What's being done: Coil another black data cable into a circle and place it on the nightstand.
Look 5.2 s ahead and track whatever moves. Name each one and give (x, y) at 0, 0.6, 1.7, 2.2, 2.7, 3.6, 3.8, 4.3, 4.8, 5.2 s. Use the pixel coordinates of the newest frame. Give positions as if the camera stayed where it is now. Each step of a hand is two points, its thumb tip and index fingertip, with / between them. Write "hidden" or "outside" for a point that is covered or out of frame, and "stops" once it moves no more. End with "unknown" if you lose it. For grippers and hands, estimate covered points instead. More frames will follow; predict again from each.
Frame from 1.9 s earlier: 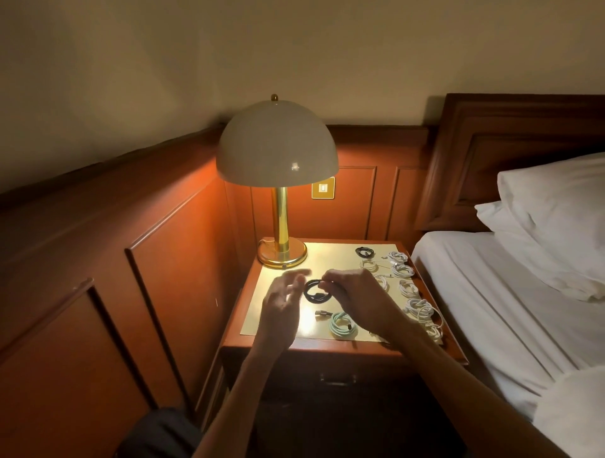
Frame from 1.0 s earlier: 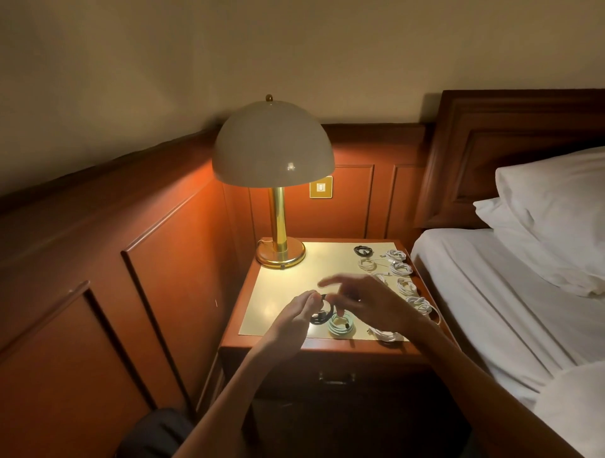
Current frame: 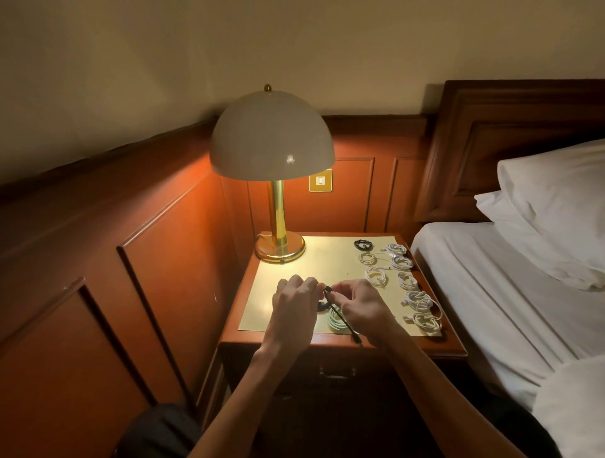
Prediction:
black data cable: (324, 298) (320, 292) (318, 294) (314, 281) (325, 282) (328, 282) (336, 285) (337, 295) (338, 298) (330, 292)
left hand: (322, 289)/(319, 288) (311, 278)/(321, 283) (313, 281)/(311, 281) (313, 269)/(314, 272) (315, 267)/(330, 275) (321, 267)/(323, 274) (328, 270)/(326, 275) (327, 283)/(323, 287) (330, 288)/(323, 291) (318, 275)/(328, 292)
right hand: (329, 289)/(323, 292) (325, 285)/(329, 272) (323, 289)/(324, 289) (332, 287)/(326, 294) (338, 282)/(335, 276) (336, 287)/(322, 291) (332, 282)/(322, 288) (338, 306)/(336, 301) (349, 306)/(349, 297) (340, 288)/(342, 291)

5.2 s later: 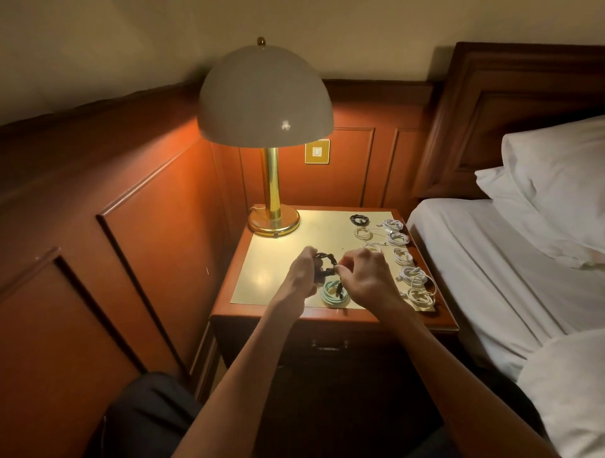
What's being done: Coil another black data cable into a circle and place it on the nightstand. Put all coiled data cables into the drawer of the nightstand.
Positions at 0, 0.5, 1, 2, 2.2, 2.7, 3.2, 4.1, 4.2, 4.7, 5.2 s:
wooden nightstand drawer: (329, 344) (329, 344) (329, 344) (329, 344) (329, 344) (331, 347) (329, 380) (329, 443) (328, 448) (331, 457) (331, 457)
left hand: (313, 249)/(324, 267) (316, 251)/(311, 264) (316, 257)/(314, 267) (319, 250)/(314, 261) (297, 264)/(296, 266) (277, 301)/(278, 287) (288, 319)/(294, 317) (290, 415)/(282, 418) (290, 421)/(281, 425) (338, 310)/(332, 290) (326, 306)/(320, 302)
right hand: (336, 263)/(337, 266) (318, 269)/(312, 282) (323, 275)/(318, 288) (341, 253)/(344, 254) (336, 279)/(338, 283) (333, 371)/(338, 367) (344, 378)/(339, 377) (372, 440)/(391, 443) (373, 446)/(393, 445) (368, 301)/(383, 288) (367, 312)/(381, 299)

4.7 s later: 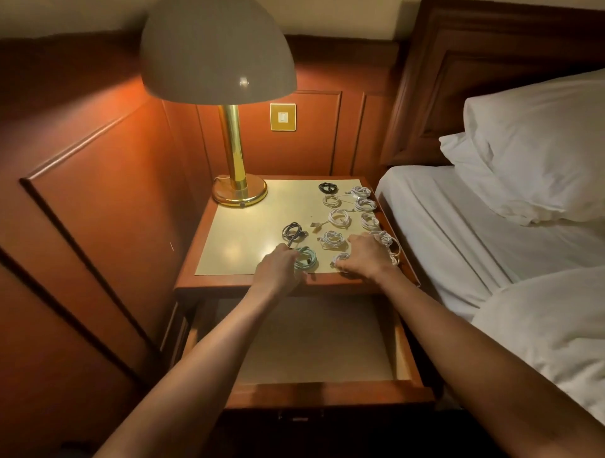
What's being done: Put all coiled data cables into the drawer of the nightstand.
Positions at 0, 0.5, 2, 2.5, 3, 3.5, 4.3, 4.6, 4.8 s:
black data cable: (293, 232) (293, 232) (296, 230) (291, 239) (292, 359) (288, 376) stops
mint green coiled cable: (304, 258) (300, 263) (221, 373) stops
white coiled cable: (342, 261) (341, 263) (262, 375) stops
white coiled cable: (332, 240) (332, 240) (329, 238) (328, 242) (316, 359) (318, 373) stops
cream coiled cable: (392, 258) (392, 258) (392, 258) (392, 258) (392, 258) (392, 258) (391, 257) (385, 259) (365, 259)
left hand: (305, 274)/(300, 255) (294, 271)/(288, 267) (306, 239)/(289, 217) (299, 242)/(288, 241) (297, 376)/(292, 362) (316, 362)/(298, 361) (389, 266)/(388, 259) (380, 265)/(376, 262) (366, 270)/(360, 267)
right hand: (334, 264)/(349, 251) (335, 275)/(347, 261) (326, 250)/(332, 223) (326, 251)/(330, 234) (317, 372)/(317, 351) (322, 355)/(321, 335) (397, 247)/(384, 233) (391, 247)/(383, 237) (388, 251)/(384, 241)

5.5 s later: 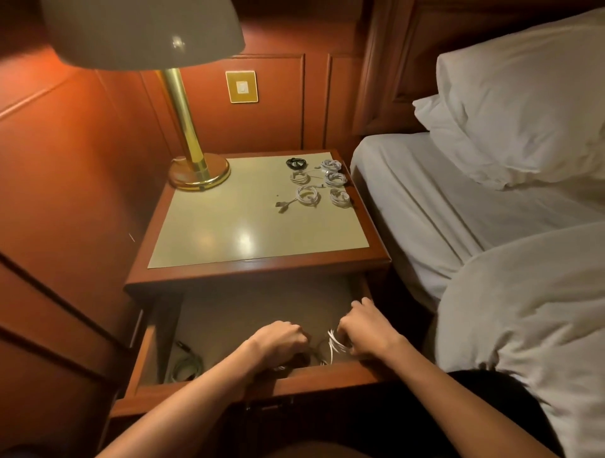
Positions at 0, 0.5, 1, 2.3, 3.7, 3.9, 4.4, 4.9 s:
white coiled cable: (338, 342) (343, 346) (351, 355) stops
white coiled USB cable: (307, 195) (307, 195) (307, 195) (302, 271) (308, 326) (309, 326) (306, 328) (301, 325)
white coiled cable: (339, 196) (339, 196) (339, 196) (340, 291) (335, 330) (333, 330) hidden hidden
left hand: (301, 354)/(302, 355) (299, 349)/(295, 352) (302, 326)/(315, 318) (300, 288)/(297, 283) (301, 343)/(302, 345) (305, 341)/(309, 344) (303, 351)/(303, 350) (288, 327)/(291, 331)
right hand: (351, 338)/(349, 337) (347, 334)/(352, 336) (346, 311)/(336, 307) (329, 307)/(339, 284) (340, 343)/(323, 338) (337, 340)/(322, 339) (322, 344)/(316, 340) (318, 343)/(311, 347)

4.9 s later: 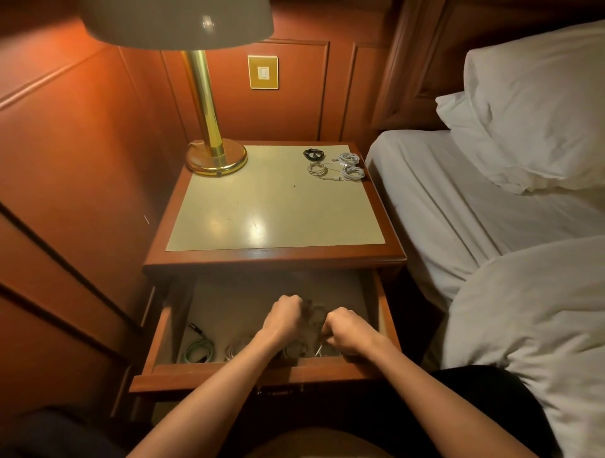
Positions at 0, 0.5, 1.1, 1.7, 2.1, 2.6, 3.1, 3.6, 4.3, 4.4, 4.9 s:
small cream coiled cable: (318, 169) (318, 169) (318, 169) (306, 180) (259, 291) (263, 316) (264, 316) hidden hidden hidden hidden
white coiled cable: (354, 173) (354, 173) (352, 170) (355, 185) (306, 310) (297, 321) (296, 316) hidden hidden hidden hidden
small black coiled cable: (314, 155) (314, 155) (314, 155) (314, 155) (314, 155) (314, 155) (314, 155) (313, 153) (216, 275) (214, 297) (215, 318)
white coiled cable: (349, 159) (349, 159) (349, 159) (349, 159) (349, 159) (349, 159) (349, 159) (346, 156) (265, 298) (250, 310) (252, 319)
left hand: (300, 317)/(302, 321) (302, 314)/(309, 311) (308, 178)/(308, 168) (305, 183)/(299, 183) (236, 305)/(247, 301) (249, 319)/(258, 322) (287, 185)/(286, 178) (302, 155)/(306, 151) (196, 294)/(209, 292) (187, 333)/(199, 325) (204, 315)/(205, 318)
right hand: (329, 334)/(321, 337) (322, 323)/(320, 319) (344, 180)/(361, 163) (343, 190)/(360, 182) (304, 329)/(307, 297) (299, 333)/(305, 313) (335, 182)/(339, 167) (339, 164)/(344, 152) (260, 314)/(253, 289) (246, 321)/(241, 299) (241, 328)/(234, 314)

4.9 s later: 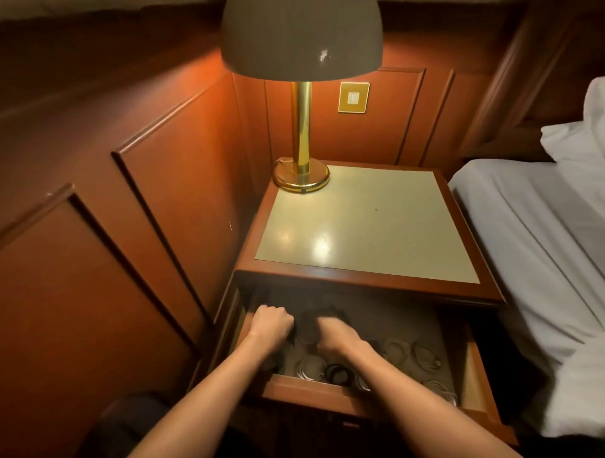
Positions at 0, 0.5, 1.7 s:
white coiled cable: (333, 340) (340, 353) hidden
left hand: (282, 326)/(281, 329) (311, 356)/(326, 323) (306, 302)/(314, 244)
right hand: (314, 346)/(308, 330) (367, 377)/(359, 330) (431, 317)/(429, 261)

